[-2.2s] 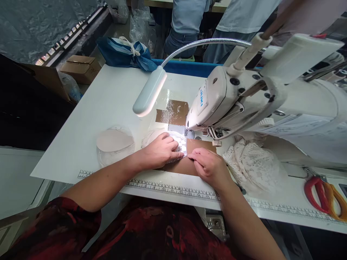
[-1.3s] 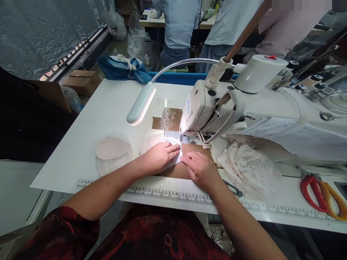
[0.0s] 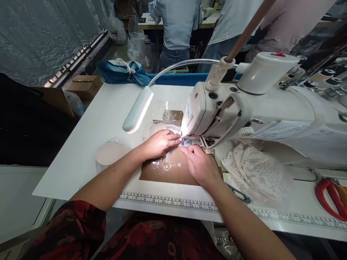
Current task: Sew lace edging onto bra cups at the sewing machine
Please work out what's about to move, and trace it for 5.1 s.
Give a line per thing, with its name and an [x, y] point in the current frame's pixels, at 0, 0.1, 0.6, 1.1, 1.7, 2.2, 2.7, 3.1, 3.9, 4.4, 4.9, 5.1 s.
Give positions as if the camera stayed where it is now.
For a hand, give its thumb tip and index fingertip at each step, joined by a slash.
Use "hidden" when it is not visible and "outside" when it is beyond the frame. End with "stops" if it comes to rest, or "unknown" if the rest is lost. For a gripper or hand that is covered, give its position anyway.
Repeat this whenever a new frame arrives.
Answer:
pale pink bra cup with white lace: [161, 134] [161, 135] [166, 158] [164, 159] [167, 158] [166, 158] [168, 153] [168, 146] [167, 138] stops
left hand: [172, 145]/[182, 142] [172, 145]/[182, 142] [174, 152]/[167, 153] [177, 157]/[178, 154] [179, 162]/[177, 160] [178, 158]/[181, 155] [179, 154]/[182, 150] [176, 152]/[182, 148] [177, 153]/[180, 148] [175, 157]/[181, 155] [179, 158]/[183, 150] [179, 157]/[182, 148]
right hand: [192, 156]/[181, 148] [192, 156]/[182, 148] [190, 157]/[182, 152] [190, 157]/[180, 152] [187, 164]/[179, 162] [190, 159]/[182, 152] [188, 155]/[182, 148] [189, 156]/[182, 151] [190, 154]/[182, 147] [190, 158]/[180, 150] [191, 155]/[183, 148] [191, 155]/[183, 148]

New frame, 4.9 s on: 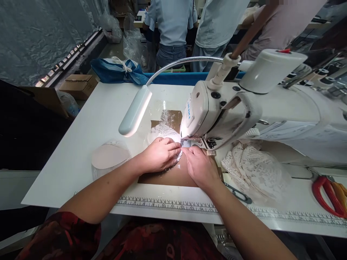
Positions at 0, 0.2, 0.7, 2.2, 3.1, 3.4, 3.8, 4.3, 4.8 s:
pale pink bra cup with white lace: [165, 138] [165, 138] [166, 139] [166, 139] [166, 137] [165, 137] [164, 133] [160, 127] [149, 128]
left hand: [178, 159]/[182, 151] [179, 158]/[181, 149] [174, 158]/[173, 155] [178, 162]/[177, 161] [177, 158]/[179, 155] [177, 158]/[181, 156] [177, 151]/[180, 147] [168, 139]/[169, 135] [136, 135]/[131, 123]
right hand: [190, 156]/[182, 149] [191, 156]/[182, 148] [190, 160]/[182, 155] [189, 162]/[179, 157] [192, 156]/[183, 146] [189, 159]/[180, 154] [190, 157]/[181, 148] [190, 157]/[181, 152] [189, 159]/[182, 153]

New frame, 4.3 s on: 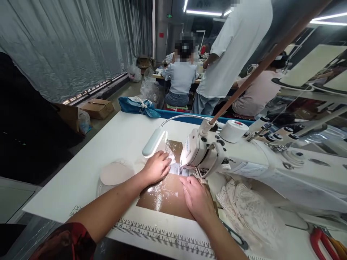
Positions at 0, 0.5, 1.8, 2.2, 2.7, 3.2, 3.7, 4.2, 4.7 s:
pale pink bra cup with white lace: [164, 153] [156, 152] stops
pale pink bra cup with white lace: [116, 176] hidden [166, 201] [167, 198] [167, 200] [166, 192] [165, 187] [163, 185] [163, 184]
left hand: [170, 166]/[171, 162] [145, 157]/[142, 147] [170, 185]/[170, 182] [173, 176]/[177, 176] [177, 186]/[179, 181] [176, 183]/[181, 173] [178, 191]/[180, 184] [175, 189]/[179, 183] [175, 187]/[178, 181]
right hand: [188, 185]/[180, 179] [187, 188]/[181, 181] [179, 196]/[179, 198] [182, 191]/[180, 188] [182, 189]/[180, 181] [182, 185]/[181, 175] [191, 185]/[183, 178] [189, 187]/[180, 184] [188, 185]/[179, 180]

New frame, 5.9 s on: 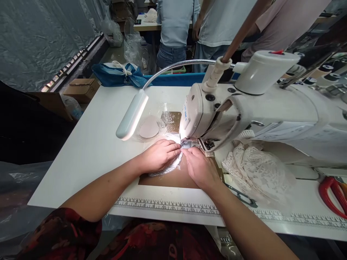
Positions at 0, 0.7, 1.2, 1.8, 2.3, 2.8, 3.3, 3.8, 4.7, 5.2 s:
pale pink bra cup with white lace: [163, 156] [166, 149] [164, 145] [164, 143] [164, 142] [164, 141] [166, 141] [166, 141] stops
left hand: [175, 157]/[183, 151] [176, 154]/[183, 149] [174, 152]/[179, 146] [173, 153]/[169, 157] [173, 163]/[180, 157] [173, 159]/[180, 151] [171, 163]/[177, 162] [171, 163]/[178, 163] [177, 161]/[179, 156] [176, 157]/[181, 150]
right hand: [191, 157]/[182, 150] [190, 158]/[181, 152] [191, 157]/[180, 150] [192, 157]/[181, 153] [193, 162]/[181, 155] [193, 160]/[181, 150] [191, 167]/[179, 165] [191, 169]/[179, 168] [189, 168]/[180, 167] [190, 166]/[180, 164]

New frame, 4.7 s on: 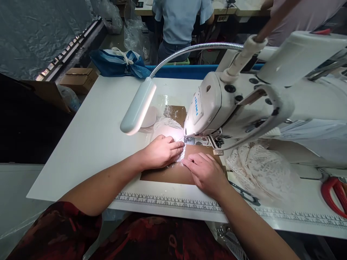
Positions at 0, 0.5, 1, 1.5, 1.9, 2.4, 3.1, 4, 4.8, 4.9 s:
pale pink bra cup with white lace: [169, 135] [168, 134] [166, 131] [166, 129] [163, 133] [164, 144] [164, 146] [165, 145] [162, 136] [162, 135]
left hand: [180, 157]/[182, 152] [179, 154]/[185, 146] [175, 151]/[184, 147] [178, 147]/[183, 141] [177, 157]/[178, 139] [178, 156]/[173, 160] [181, 159]/[176, 164] [181, 162]/[185, 149] [174, 146]/[182, 140] [174, 145]/[181, 138]
right hand: [192, 165]/[183, 164] [193, 163]/[183, 161] [197, 157]/[184, 149] [197, 156]/[185, 146] [196, 155]/[186, 147] [191, 157]/[184, 146] [183, 159]/[182, 163] [188, 163]/[185, 164] [185, 156]/[182, 149] [185, 156]/[182, 148]

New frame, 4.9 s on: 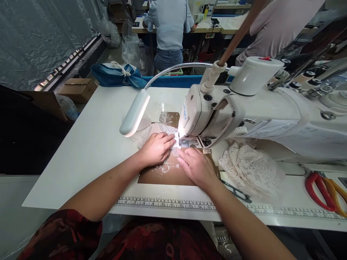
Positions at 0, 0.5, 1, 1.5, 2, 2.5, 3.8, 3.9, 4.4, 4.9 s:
pale pink bra cup with white lace: [158, 139] [156, 140] [162, 162] [163, 167] [161, 180] [161, 182] [165, 185] [169, 182] [170, 188] [166, 192]
small dark thread snips: [239, 194] [239, 194] hidden hidden hidden [173, 163] [176, 164] [183, 164] [188, 169] [176, 169]
left hand: [169, 148]/[176, 141] [171, 147]/[173, 138] [168, 172]/[172, 175] [165, 159]/[165, 137] [170, 166]/[167, 166] [171, 167]/[170, 169] [166, 170]/[172, 164] [159, 162]/[165, 153] [163, 174]/[161, 174] [171, 172]/[172, 171]
right hand: [180, 158]/[177, 151] [181, 161]/[178, 151] [226, 188]/[215, 178] [230, 189]/[227, 184] [190, 164]/[180, 157] [174, 167]/[172, 162] [172, 167]/[171, 164] [177, 165]/[177, 166] [181, 174]/[183, 173] [180, 170]/[173, 163]

